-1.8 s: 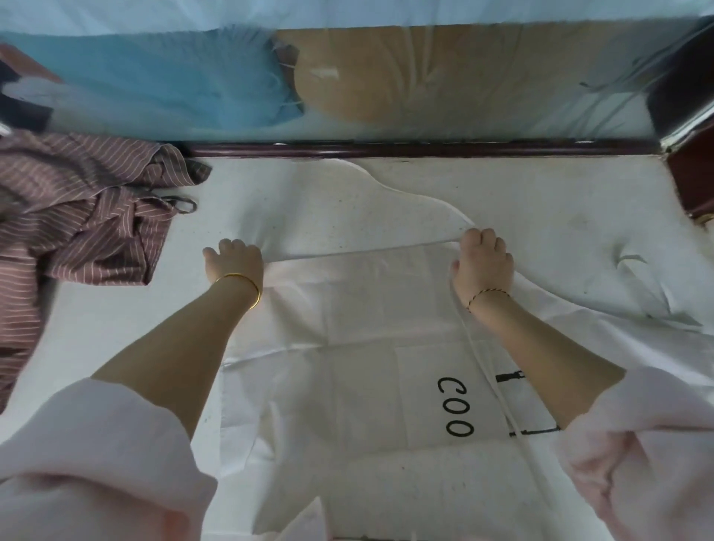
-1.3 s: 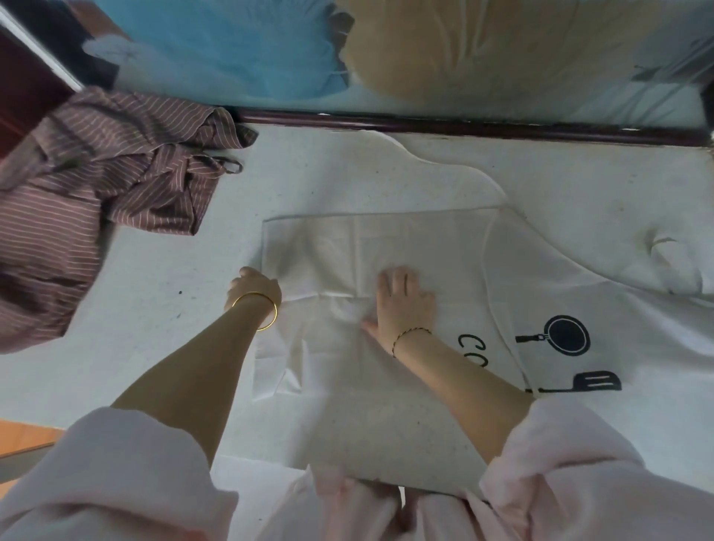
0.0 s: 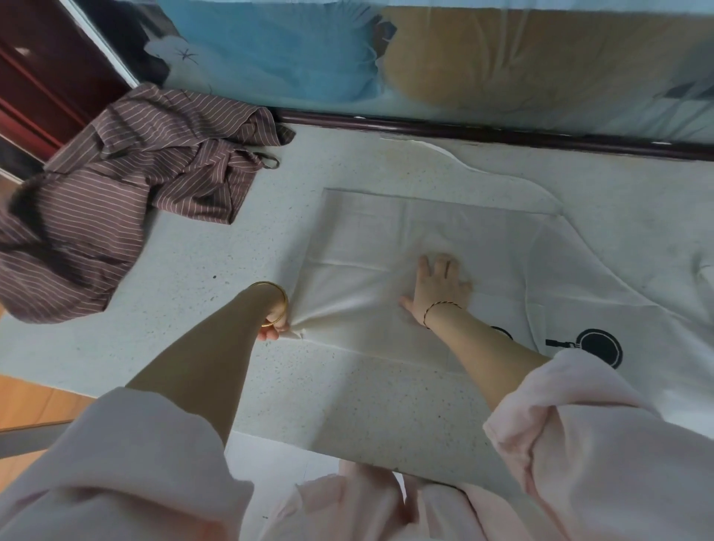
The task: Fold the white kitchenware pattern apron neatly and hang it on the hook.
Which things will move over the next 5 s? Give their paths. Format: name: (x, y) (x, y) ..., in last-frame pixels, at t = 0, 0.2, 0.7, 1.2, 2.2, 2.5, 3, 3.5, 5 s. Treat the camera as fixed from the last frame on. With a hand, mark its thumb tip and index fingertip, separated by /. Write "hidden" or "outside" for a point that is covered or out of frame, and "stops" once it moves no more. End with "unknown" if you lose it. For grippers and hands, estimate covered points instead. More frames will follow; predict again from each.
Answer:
white kitchenware pattern apron: (480, 290) (507, 298) (497, 299) (496, 293) (482, 289) (481, 293) (481, 302) (436, 282) (476, 274)
left hand: (279, 327)/(276, 332) (311, 263)/(313, 252) (477, 273)/(500, 232) (461, 252)/(469, 236) (286, 286)/(280, 303) (282, 280)/(262, 281) (494, 279)/(490, 251) (576, 308)/(580, 294) (632, 325)/(623, 317)
right hand: (401, 295)/(425, 255) (447, 282)/(455, 255) (552, 353)/(542, 351) (571, 212)/(573, 201) (382, 325)/(404, 278) (379, 328)/(395, 277) (528, 330)/(551, 307) (654, 364)/(651, 353) (678, 381)/(682, 404)

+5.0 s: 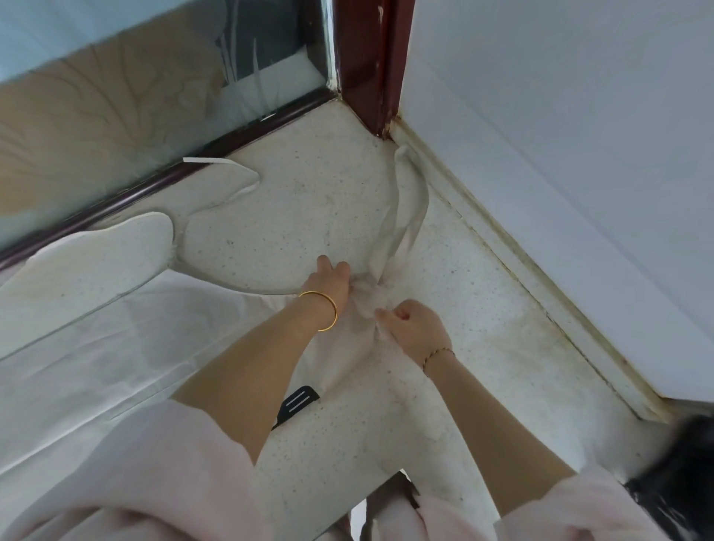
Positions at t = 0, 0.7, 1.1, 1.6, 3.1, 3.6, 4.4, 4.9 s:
white kitchenware pattern apron: (162, 368) (172, 376) (155, 372) (157, 371) (173, 339) (170, 352) (168, 395) (164, 392)
left hand: (342, 282)/(336, 277) (329, 305)/(346, 281) (286, 296)/(286, 286) (294, 294)/(293, 288) (405, 228)/(404, 219) (420, 138)/(422, 144) (266, 295)/(256, 308) (247, 342)/(226, 351)
right hand: (377, 313)/(392, 326) (428, 308)/(416, 303) (359, 294)/(350, 285) (341, 279)/(342, 276) (386, 251)/(393, 245) (389, 259)/(399, 259) (371, 310)/(364, 291) (366, 316)/(368, 294)

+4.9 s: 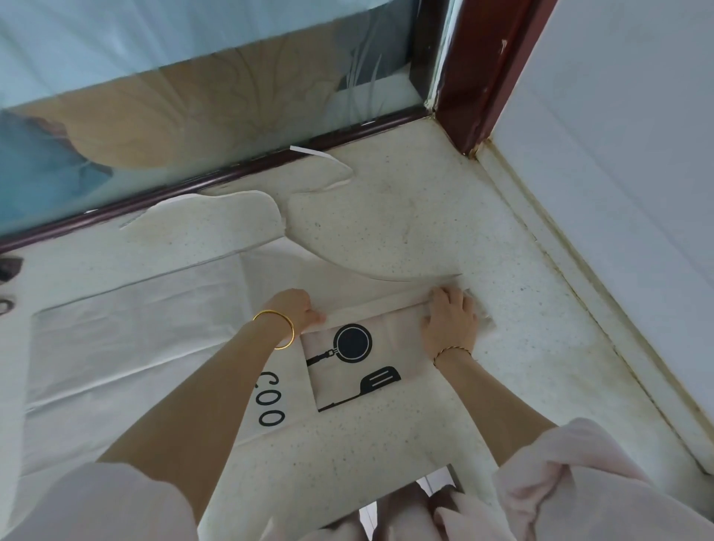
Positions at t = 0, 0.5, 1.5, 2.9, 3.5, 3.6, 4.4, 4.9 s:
white kitchenware pattern apron: (245, 340) (244, 339) (279, 324) (284, 329) (294, 334) (300, 338) (311, 322) (313, 304)
left hand: (322, 313)/(303, 316) (313, 316)/(303, 312) (201, 264)/(201, 244) (160, 362)/(176, 345) (313, 361)/(328, 317) (317, 356)/(331, 313) (277, 287)/(264, 275) (286, 276)/(277, 276)
right hand: (433, 313)/(436, 293) (421, 291)/(415, 278) (307, 229)/(292, 216) (347, 311)/(349, 319) (411, 367)/(415, 356) (428, 365)/(427, 368) (371, 330)/(384, 315) (365, 273)/(366, 252)

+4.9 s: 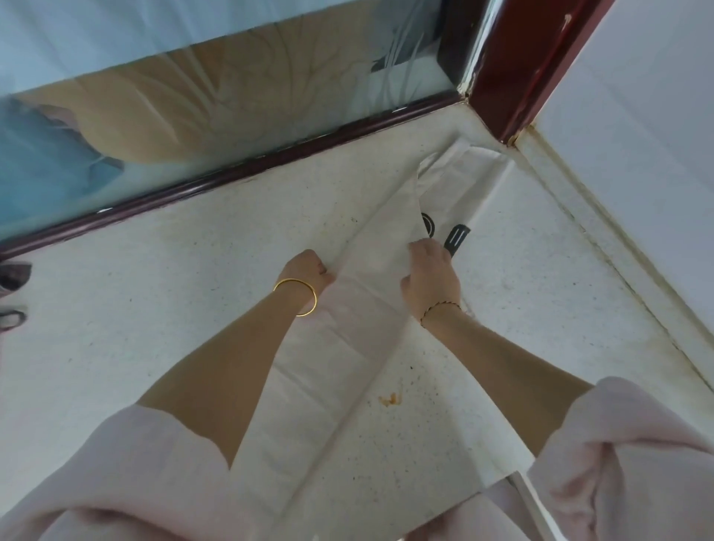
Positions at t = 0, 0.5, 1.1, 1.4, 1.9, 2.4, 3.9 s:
white kitchenware pattern apron: (357, 307) (346, 313) (409, 262) (427, 226) (427, 232) (416, 258) (352, 307)
left hand: (324, 277)/(317, 278) (261, 381)/(250, 376) (352, 255)/(366, 253) (382, 183)/(380, 207) (368, 236)/(360, 244) (377, 340)/(381, 355) (288, 256)/(278, 256)
right hand: (414, 272)/(413, 249) (359, 330)/(349, 303) (395, 265)/(382, 270) (458, 222)/(454, 223) (460, 243)/(461, 233) (450, 199)/(450, 190) (372, 254)/(379, 257)

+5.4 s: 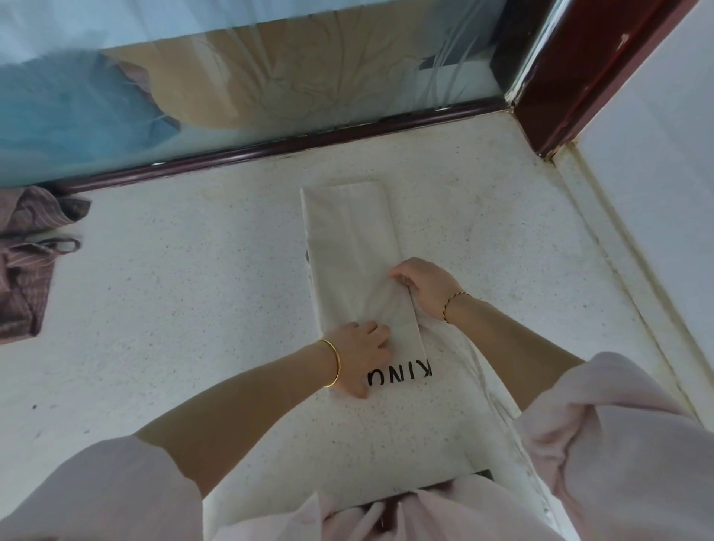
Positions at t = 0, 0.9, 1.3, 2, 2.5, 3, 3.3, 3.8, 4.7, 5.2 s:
white kitchenware pattern apron: (360, 284) (353, 242) (349, 244) (341, 246) (346, 250) (342, 260) (342, 257) (347, 212) (354, 301) (350, 296)
left hand: (375, 387)/(384, 351) (280, 194)/(319, 211) (322, 259)/(318, 261) (316, 246)/(312, 219) (319, 213)/(319, 189) (325, 230)/(320, 208) (321, 222)/(320, 216) (324, 246)/(323, 236) (322, 289)/(315, 291) (317, 281)/(307, 280)
right hand: (410, 283)/(391, 276) (402, 265)/(410, 274) (396, 252)/(401, 260) (382, 251)/(374, 240) (417, 207)/(419, 211) (357, 230)/(359, 197) (359, 222)/(361, 207) (391, 239)/(384, 228) (380, 275)/(390, 266) (378, 270)/(389, 263)

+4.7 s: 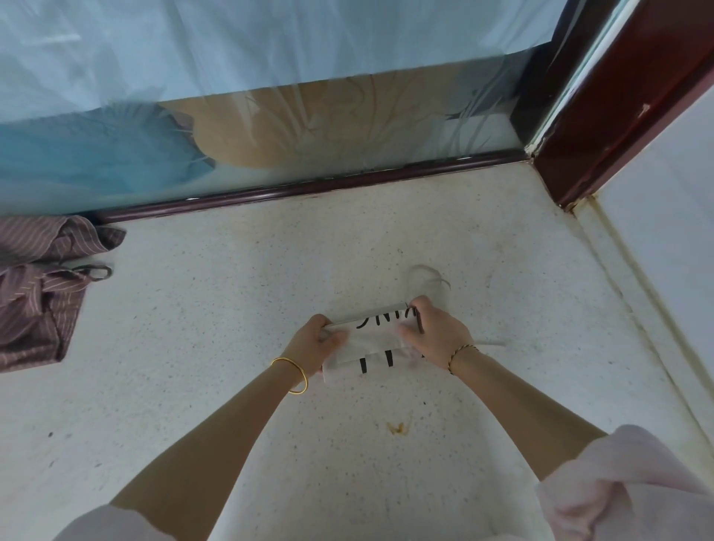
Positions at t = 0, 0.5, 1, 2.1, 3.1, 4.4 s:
white kitchenware pattern apron: (374, 344) (369, 337) (373, 337) (373, 363) (366, 347) (375, 336)
left hand: (342, 330)/(335, 331) (337, 321)/(328, 319) (347, 355)/(363, 316) (355, 340)/(354, 330) (336, 359)/(335, 345) (363, 338)/(362, 333)
right hand: (401, 320)/(411, 309) (399, 314)/(410, 306) (400, 313)/(414, 307) (415, 369)/(396, 352) (391, 320)/(391, 313) (450, 324)/(448, 314)

